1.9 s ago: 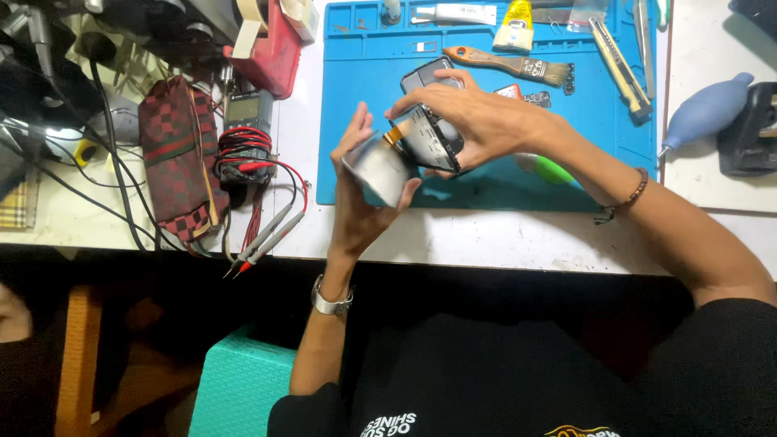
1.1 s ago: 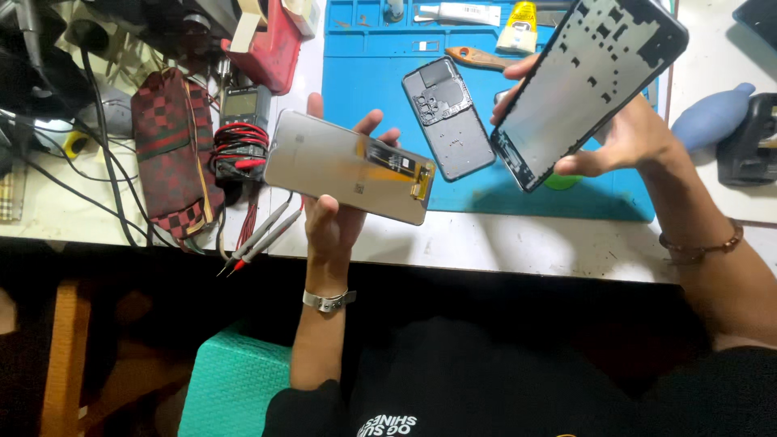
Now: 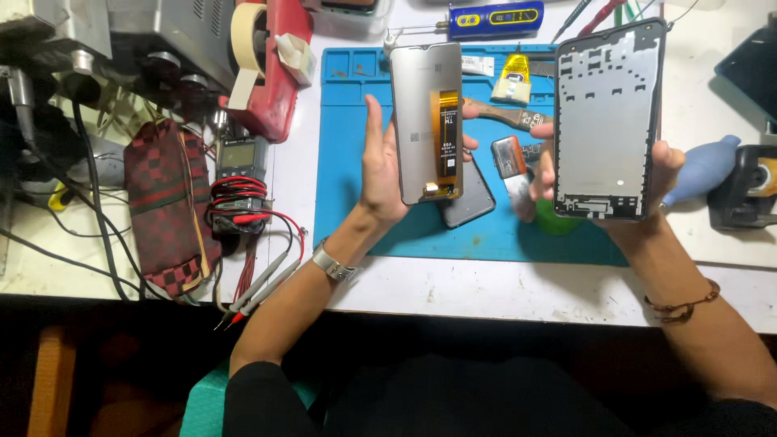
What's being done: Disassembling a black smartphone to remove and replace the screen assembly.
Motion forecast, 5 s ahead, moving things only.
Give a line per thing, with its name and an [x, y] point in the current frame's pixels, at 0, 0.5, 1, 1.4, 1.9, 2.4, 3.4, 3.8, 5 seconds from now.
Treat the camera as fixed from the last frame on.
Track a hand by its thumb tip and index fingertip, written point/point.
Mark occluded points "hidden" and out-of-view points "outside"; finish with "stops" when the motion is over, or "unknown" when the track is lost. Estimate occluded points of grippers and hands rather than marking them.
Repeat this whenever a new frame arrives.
phone screen panel with orange flex cable: [427, 124] [434, 124] [439, 130] [430, 125] [426, 126] [419, 121] [408, 108] [356, 104] [364, 112]
black phone frame with silver plate: [606, 121] [601, 122] [601, 130] [597, 132] [591, 134] [595, 131] [596, 134] [596, 137] [618, 138]
left hand: [371, 98]/[457, 85] [375, 99]/[464, 92] [386, 99]/[450, 102] [377, 94]/[451, 91] [367, 94]/[453, 91] [375, 93]/[443, 82] [408, 93]/[408, 70] [347, 93]/[345, 69] [359, 89]/[340, 67]
right hand: [663, 149]/[542, 132] [663, 142]/[538, 136] [670, 146]/[535, 133] [659, 145]/[532, 143] [655, 143]/[532, 145] [659, 146]/[534, 146] [657, 152]/[529, 147] [657, 154]/[526, 152] [687, 146]/[544, 141]

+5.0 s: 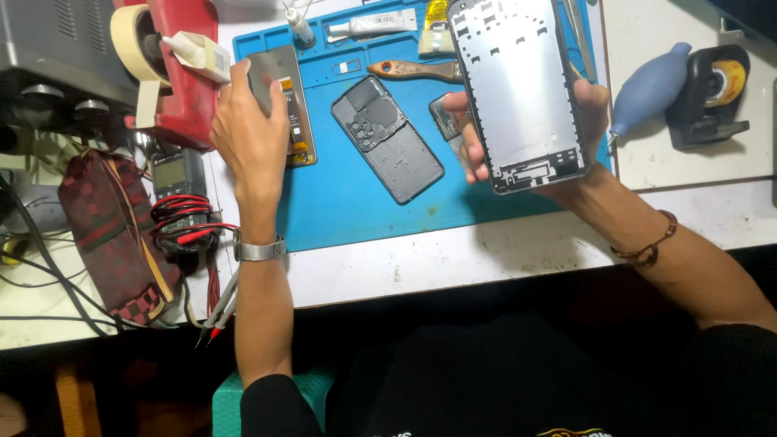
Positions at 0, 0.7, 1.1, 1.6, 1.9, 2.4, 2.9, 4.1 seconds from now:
black phone frame with silver plate: [517, 91] [508, 88] [491, 91] [461, 120] [455, 131] [336, 148] [336, 176] [355, 177]
dark phone back cover: [387, 140] [387, 140] [387, 140] [387, 140] [387, 140] [387, 140] [388, 160] [423, 142]
left hand: [270, 83]/[244, 63] [305, 170]/[272, 70] [272, 160]/[267, 74] [407, 159]/[424, 135] [408, 159]/[430, 141] [310, 143]/[319, 159] [310, 172]/[320, 183] [374, 238]/[351, 199]
right hand: [585, 88]/[448, 107] [574, 91]/[442, 112] [544, 97]/[452, 72] [511, 97]/[442, 112] [503, 105]/[442, 127] [415, 175]/[422, 113] [401, 208]/[421, 126] [503, 233]/[490, 206]

